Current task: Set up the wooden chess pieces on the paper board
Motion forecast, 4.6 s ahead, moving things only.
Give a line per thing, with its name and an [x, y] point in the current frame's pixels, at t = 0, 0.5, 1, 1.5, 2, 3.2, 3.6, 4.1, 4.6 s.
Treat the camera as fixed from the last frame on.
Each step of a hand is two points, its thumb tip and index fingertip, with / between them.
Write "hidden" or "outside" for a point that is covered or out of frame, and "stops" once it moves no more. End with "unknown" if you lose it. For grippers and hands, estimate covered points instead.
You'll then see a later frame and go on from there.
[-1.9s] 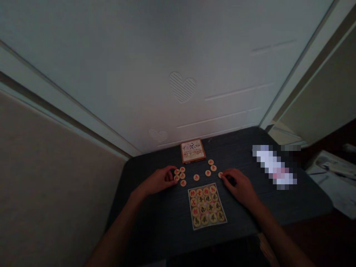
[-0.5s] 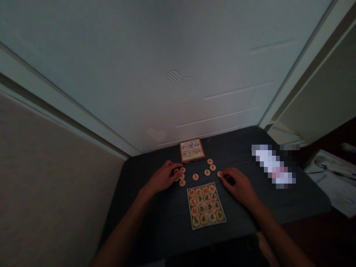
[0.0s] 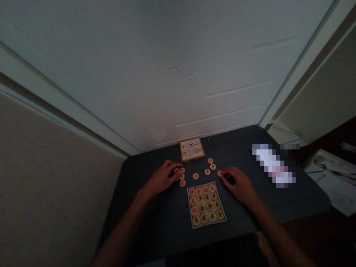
round wooden chess piece with red character: [210, 161] [210, 161] [210, 161] [210, 161] [210, 161] [211, 161] [206, 166] [204, 166] [204, 166]
left hand: [181, 173]/[183, 167] [177, 182]/[178, 177] [179, 183]/[179, 177] [182, 184]/[181, 177] [177, 180]/[177, 176] [209, 162]/[211, 162] [204, 166]/[206, 166] [186, 163]/[187, 158] [201, 168]/[204, 164]

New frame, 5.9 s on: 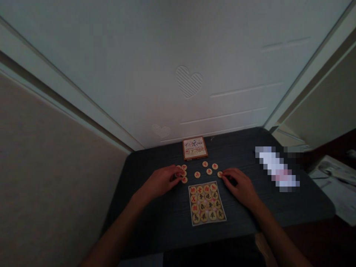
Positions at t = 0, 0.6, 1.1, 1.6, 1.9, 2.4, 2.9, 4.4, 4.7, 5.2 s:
round wooden chess piece with red character: [220, 174] [220, 174] [220, 174] [220, 174] [220, 174] [212, 176] [221, 179] [197, 211] [195, 219] [195, 219]
left hand: [181, 178]/[184, 176] [180, 188]/[186, 181] [197, 176]/[198, 173] [180, 165]/[181, 164] [170, 178]/[171, 176] [177, 194]/[179, 193] [184, 196]/[187, 190] [194, 219]/[196, 213] [196, 227]/[196, 218] [195, 222]/[196, 219]
right hand: [224, 178]/[221, 175] [225, 177]/[222, 176] [226, 177]/[223, 176] [224, 179]/[221, 175] [224, 180]/[221, 176] [220, 183]/[212, 180] [224, 182]/[221, 180] [201, 214]/[200, 213] [199, 218]/[199, 222] [202, 215]/[198, 215]

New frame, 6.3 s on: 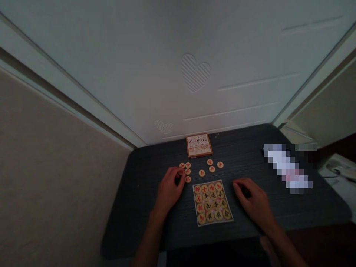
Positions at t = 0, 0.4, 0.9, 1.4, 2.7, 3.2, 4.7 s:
round wooden chess piece with red character: [181, 172] [182, 173] [179, 184] [180, 181] hidden hidden [177, 185]
round wooden chess piece with red character: [212, 169] [212, 169] [212, 169] [212, 169] [212, 170] [213, 169] [210, 201]
left hand: [184, 175]/[185, 172] [183, 175]/[183, 174] [179, 188]/[179, 182] [181, 186]/[183, 179] [215, 175]/[217, 171] [213, 172]/[215, 167] [208, 206]/[209, 198]
right hand: [236, 186]/[233, 184] [237, 186]/[233, 185] [236, 187]/[233, 185] [236, 186]/[234, 185] [236, 186]/[234, 185] [237, 186]/[234, 185] [214, 207]/[211, 201]

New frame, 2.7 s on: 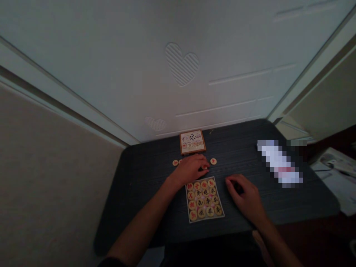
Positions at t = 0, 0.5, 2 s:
round wooden chess piece with red character: [205, 168] [205, 166] [201, 199]
left hand: [208, 172]/[210, 169] [206, 170]/[208, 164] [199, 205]/[200, 196]
right hand: [229, 183]/[226, 182] [229, 183]/[226, 182] [204, 205]/[202, 199]

